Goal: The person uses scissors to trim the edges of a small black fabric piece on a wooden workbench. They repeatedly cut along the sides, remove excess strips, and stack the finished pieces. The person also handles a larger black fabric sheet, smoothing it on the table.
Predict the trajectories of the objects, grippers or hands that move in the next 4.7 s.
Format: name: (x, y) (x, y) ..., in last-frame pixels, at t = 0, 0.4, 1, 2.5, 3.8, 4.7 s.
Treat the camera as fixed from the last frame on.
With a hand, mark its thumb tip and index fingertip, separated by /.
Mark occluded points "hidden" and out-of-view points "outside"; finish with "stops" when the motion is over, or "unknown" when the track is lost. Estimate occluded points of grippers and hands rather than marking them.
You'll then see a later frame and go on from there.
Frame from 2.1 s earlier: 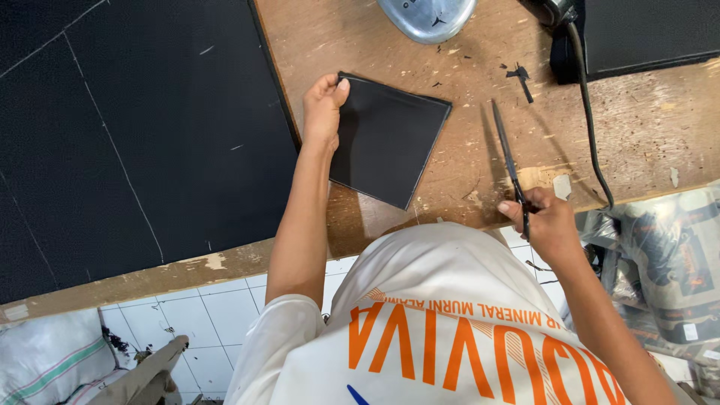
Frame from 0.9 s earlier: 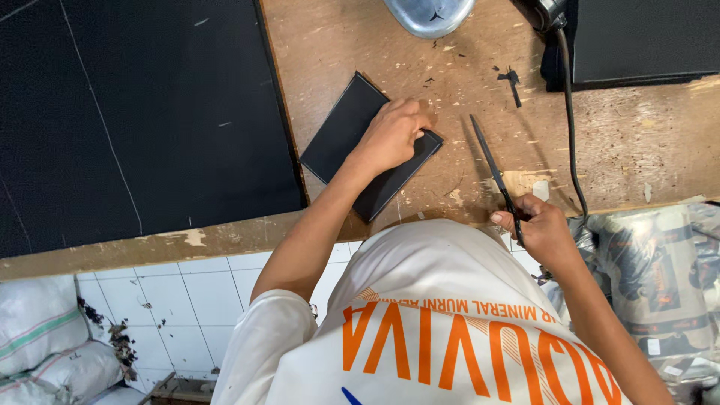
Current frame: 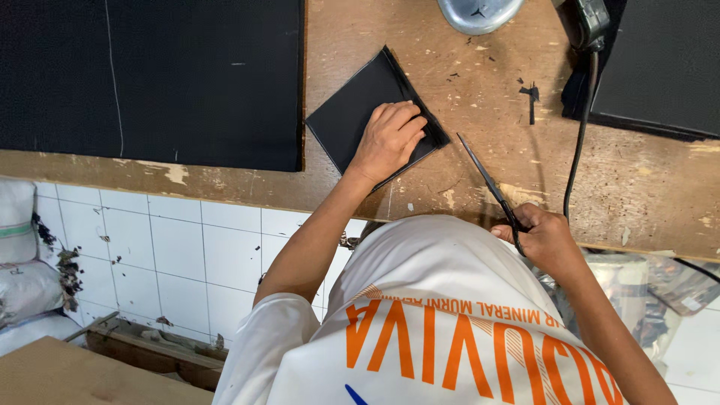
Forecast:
black-handled scissors: (496, 192) (497, 192) (492, 191) (476, 173) (473, 169) (493, 160)
left hand: (420, 136)/(420, 122) (422, 140)/(423, 127) (423, 145)/(425, 132) (422, 146)/(432, 135) (424, 145)/(433, 129) (426, 139)/(439, 118)
right hand: (493, 231)/(508, 223) (496, 236)/(514, 223) (492, 234)/(512, 222) (474, 217)/(502, 206) (463, 204)/(495, 197) (480, 185)/(496, 188)

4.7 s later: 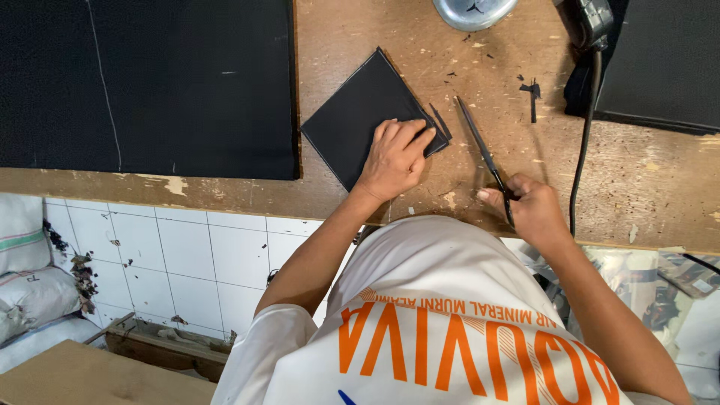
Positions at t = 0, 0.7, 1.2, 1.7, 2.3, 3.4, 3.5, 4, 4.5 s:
black-handled scissors: (493, 169) (497, 179) (483, 183) (477, 186) (492, 187) (476, 178) (475, 177) (478, 181) (485, 183)
thin tapered black fabric strip: (440, 120) (462, 109) stops
left hand: (420, 151)/(433, 129) (414, 144)/(424, 128) (410, 151)/(428, 137) (407, 152)/(416, 140) (411, 155)/(420, 138) (412, 150)/(420, 134) (414, 151)/(420, 133) (415, 150)/(421, 136) (420, 149)/(420, 142)
right hand: (480, 197)/(496, 198) (494, 214)/(506, 217) (482, 220)/(496, 216) (479, 227)/(493, 217) (494, 226)/(510, 222) (474, 213)/(496, 209) (471, 212)/(497, 209) (476, 214)/(499, 214) (499, 213)/(503, 222)

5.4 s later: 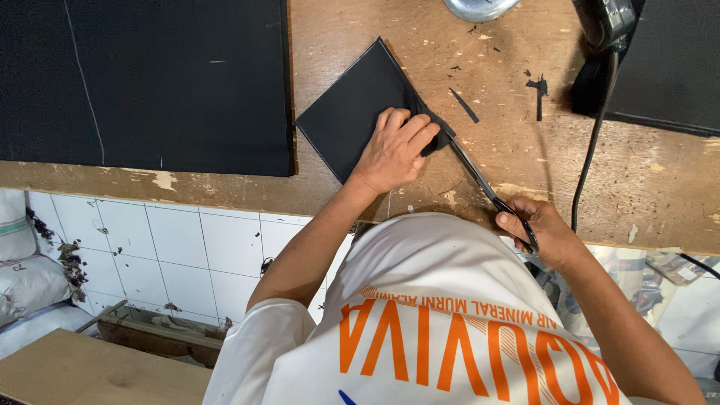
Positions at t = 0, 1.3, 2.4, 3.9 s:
black-handled scissors: (484, 185) (476, 176) (504, 173) (477, 178)
right hand: (497, 218)/(502, 227) (476, 220)/(503, 212) (500, 208)/(512, 211) (476, 215)/(498, 213)

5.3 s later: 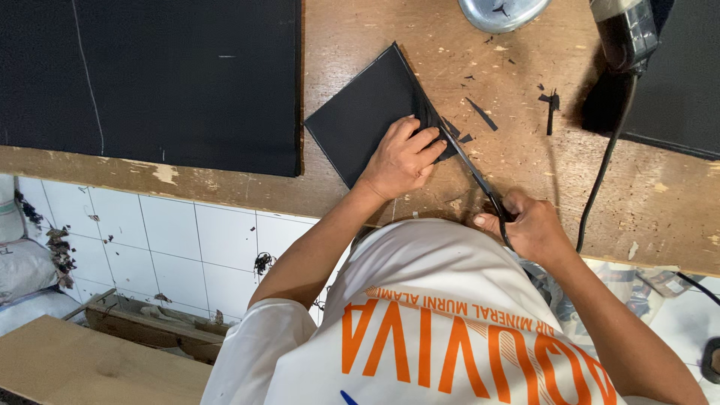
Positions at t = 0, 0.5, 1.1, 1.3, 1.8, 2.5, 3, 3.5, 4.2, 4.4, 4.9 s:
black-handled scissors: (479, 179) (474, 167) (475, 168) (476, 168) (482, 173) (503, 181) (522, 217) (463, 240) (444, 246) (444, 235) (414, 289)
small stack of black fabric squares: (381, 120) (380, 119) (381, 121) (382, 122) (387, 124) (395, 124) (409, 140) (388, 146) (389, 152) (388, 151) (377, 239)
small jagged black fabric scrap: (465, 138) (465, 138) (465, 138) (465, 138) (465, 138) (489, 131) (474, 115) stops
left hand: (431, 161)/(444, 142) (431, 162)/(443, 143) (431, 160)/(444, 142) (432, 161)/(444, 143) (437, 161)/(451, 144) (447, 158)/(461, 138) (461, 153)/(486, 130) (437, 155)/(455, 138) (439, 164)/(449, 149) (439, 156)/(448, 144) (422, 227)/(429, 223)
right hand: (477, 222)/(505, 220) (468, 212)/(501, 203) (471, 214)/(502, 207) (472, 212)/(502, 206) (478, 215)/(503, 205) (502, 218)/(520, 212) (509, 256)/(518, 262) (443, 267)/(446, 276) (416, 264)/(422, 275) (413, 259)/(423, 268) (383, 306)/(404, 310)

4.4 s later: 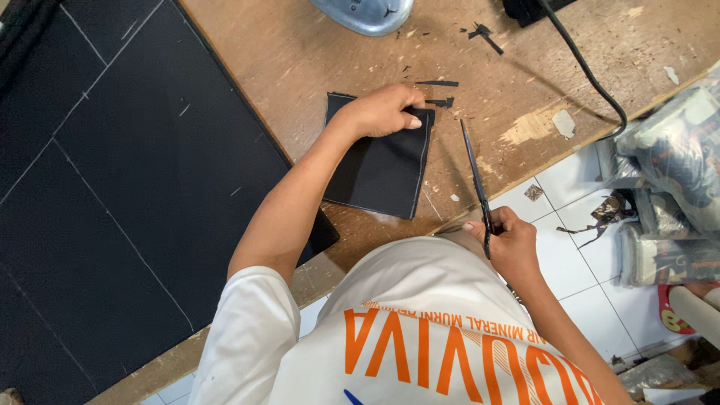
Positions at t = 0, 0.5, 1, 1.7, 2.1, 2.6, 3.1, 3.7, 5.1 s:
black-handled scissors: (478, 185) (491, 250) (499, 235) (515, 234) (500, 216) (489, 149) (506, 146) (492, 170) (503, 150)
small stack of black fabric squares: (377, 155) (420, 227) (441, 235) (447, 233) (435, 215) (398, 146) (397, 144) (400, 144) (411, 133)
left hand: (417, 127)/(418, 114) (447, 185)/(450, 178) (465, 195)/(476, 178) (471, 191)/(484, 173) (455, 172)/(467, 152) (436, 100)/(440, 74) (431, 96)/(434, 85) (426, 143)/(416, 135) (457, 71)/(451, 74)
right hand: (469, 225)/(486, 229) (475, 287)/(500, 279) (485, 276)/(518, 271) (498, 280)/(538, 271) (486, 257)/(521, 254) (474, 182)/(495, 187) (491, 182)/(514, 186) (477, 205)/(502, 208) (489, 197)/(520, 197)

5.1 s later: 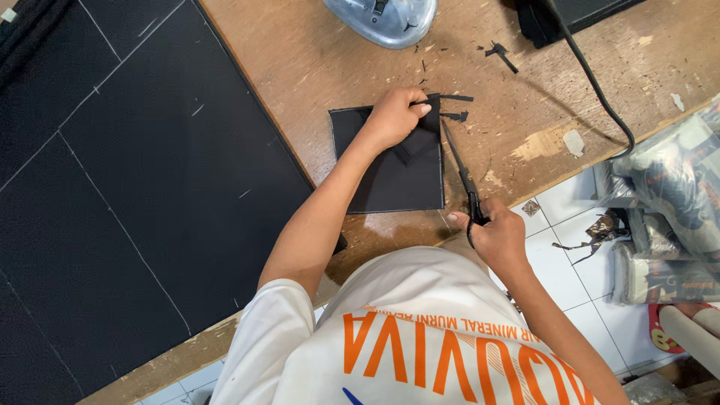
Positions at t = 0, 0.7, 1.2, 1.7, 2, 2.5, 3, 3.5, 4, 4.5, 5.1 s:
black-handled scissors: (465, 177) (449, 167) (451, 173) (450, 173) (446, 164) (450, 167) (465, 167) (462, 174) (458, 169) stops
right hand: (451, 218)/(479, 219) (434, 203)/(464, 202) (434, 203)/(461, 204) (436, 204)/(459, 206) (431, 198)/(461, 200) (437, 200)/(459, 200) (454, 195)/(470, 211) (447, 211)/(475, 218) (440, 207)/(474, 211) (433, 199)/(466, 204) (439, 196)/(464, 202)

